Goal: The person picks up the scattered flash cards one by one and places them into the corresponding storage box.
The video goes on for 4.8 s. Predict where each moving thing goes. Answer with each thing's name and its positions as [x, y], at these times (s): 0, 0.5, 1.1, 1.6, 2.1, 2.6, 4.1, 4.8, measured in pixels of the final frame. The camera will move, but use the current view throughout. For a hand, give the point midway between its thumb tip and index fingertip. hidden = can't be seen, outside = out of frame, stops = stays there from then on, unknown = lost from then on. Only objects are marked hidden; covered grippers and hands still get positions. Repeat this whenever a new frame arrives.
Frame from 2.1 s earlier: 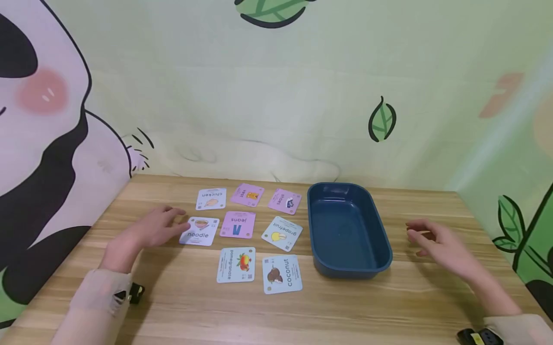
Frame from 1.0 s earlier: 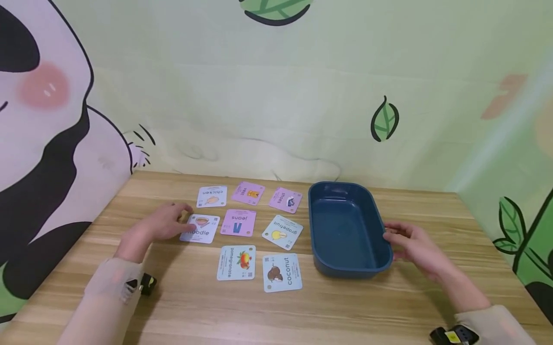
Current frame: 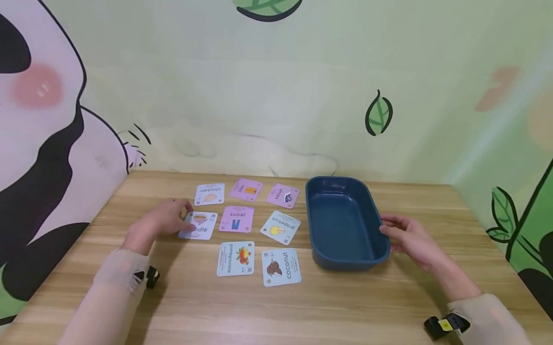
noodle flash card: [199, 225] [199, 225] [199, 225] [199, 225] [199, 225] [199, 225] [197, 228] [213, 215]
left hand: [198, 216] [198, 216] [197, 216] [197, 216] [198, 216] [197, 217] [190, 215] [201, 204]

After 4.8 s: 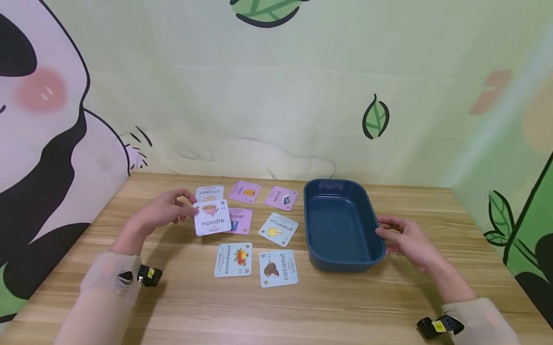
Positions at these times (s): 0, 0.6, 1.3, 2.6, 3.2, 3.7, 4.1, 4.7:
noodle flash card: [212, 217] [242, 211] [277, 206] [326, 223] [333, 236] [331, 232] [329, 238] [329, 238]
left hand: [201, 205] [227, 200] [257, 198] [305, 213] [315, 222] [315, 221] [315, 219] [286, 204]

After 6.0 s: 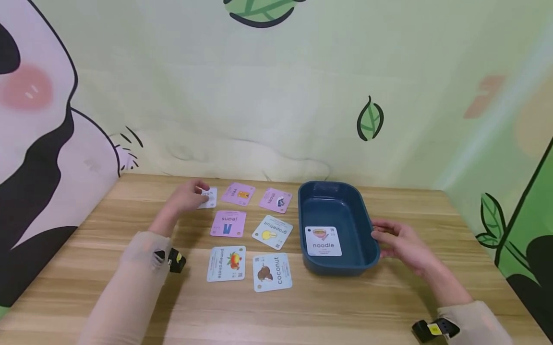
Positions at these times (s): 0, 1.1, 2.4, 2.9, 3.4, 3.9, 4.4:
chicken flash card: [205, 197] [201, 198] [201, 206] [201, 206] [199, 207] [198, 206] [193, 207]
left hand: [212, 191] [197, 190] [198, 202] [195, 205] [195, 203] [194, 201] [190, 197]

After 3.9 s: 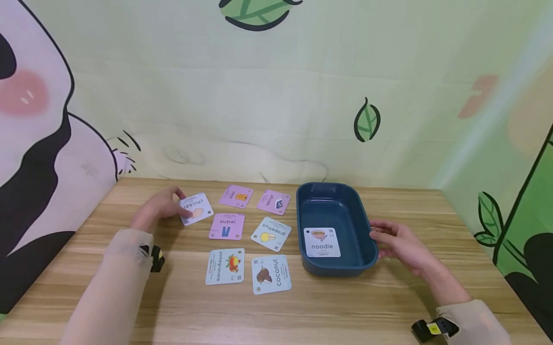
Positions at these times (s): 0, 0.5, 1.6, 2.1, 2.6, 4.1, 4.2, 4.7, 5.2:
chicken flash card: [196, 209] [191, 210] [206, 200] [230, 197] [247, 199] [311, 220] [314, 222] [321, 229] [320, 237]
left hand: [193, 204] [188, 200] [202, 190] [222, 188] [238, 190] [299, 207] [301, 208] [310, 214] [312, 220]

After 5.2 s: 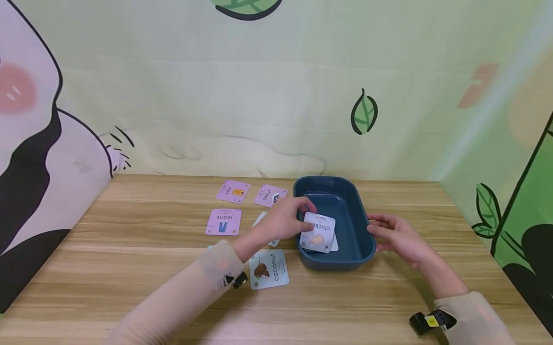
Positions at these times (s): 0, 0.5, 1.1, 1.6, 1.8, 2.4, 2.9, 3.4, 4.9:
left hand: [309, 215] [306, 213] [285, 206] [264, 220] [256, 227] [237, 243] [237, 248] [235, 248] [225, 232]

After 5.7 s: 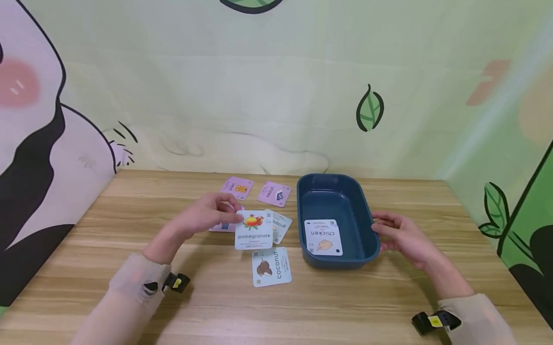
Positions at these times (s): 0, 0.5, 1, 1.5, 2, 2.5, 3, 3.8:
pomegranate flash card: [254, 230] [276, 214] [302, 213] [317, 213] [321, 225] [322, 233] [322, 237] [322, 237]
left hand: [241, 213] [255, 205] [279, 205] [294, 205] [302, 212] [306, 214] [302, 210] [253, 197]

